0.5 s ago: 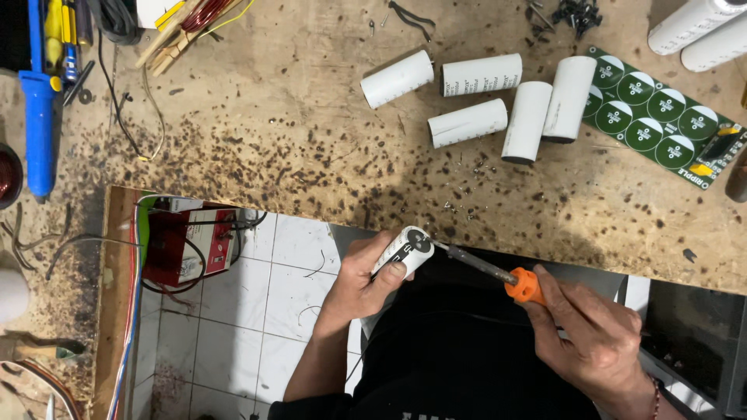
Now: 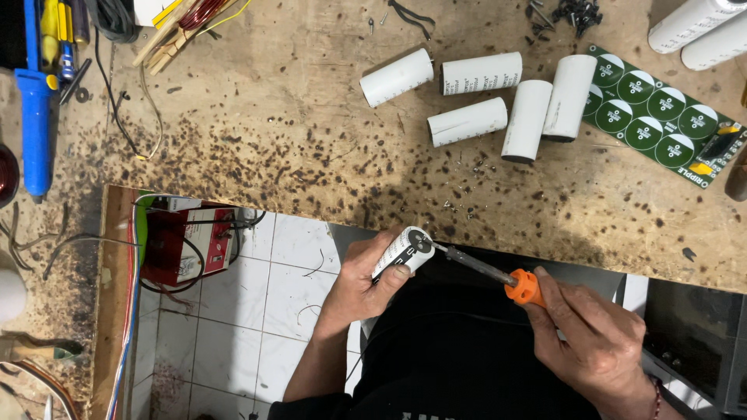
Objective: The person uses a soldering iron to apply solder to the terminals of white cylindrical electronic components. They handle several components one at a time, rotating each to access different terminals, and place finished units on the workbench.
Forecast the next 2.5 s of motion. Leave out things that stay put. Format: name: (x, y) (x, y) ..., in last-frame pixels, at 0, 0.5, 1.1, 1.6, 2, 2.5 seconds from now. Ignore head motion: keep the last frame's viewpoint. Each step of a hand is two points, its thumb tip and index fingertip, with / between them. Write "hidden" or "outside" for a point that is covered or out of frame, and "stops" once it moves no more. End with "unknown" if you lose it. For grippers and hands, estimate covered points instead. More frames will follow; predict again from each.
orange-handled soldering iron: (522, 286) (519, 289) (514, 286) (535, 268) (524, 286) (553, 263)
left hand: (406, 271)/(416, 232) (409, 272)/(413, 229) (406, 271)/(413, 230) (402, 265)/(418, 251) (410, 269)/(420, 235) (410, 271)/(420, 237)
right hand: (532, 291)/(538, 272) (524, 302)/(533, 279) (519, 299)/(529, 276) (537, 283)/(549, 265) (528, 298)/(540, 275) (556, 278)/(554, 282)

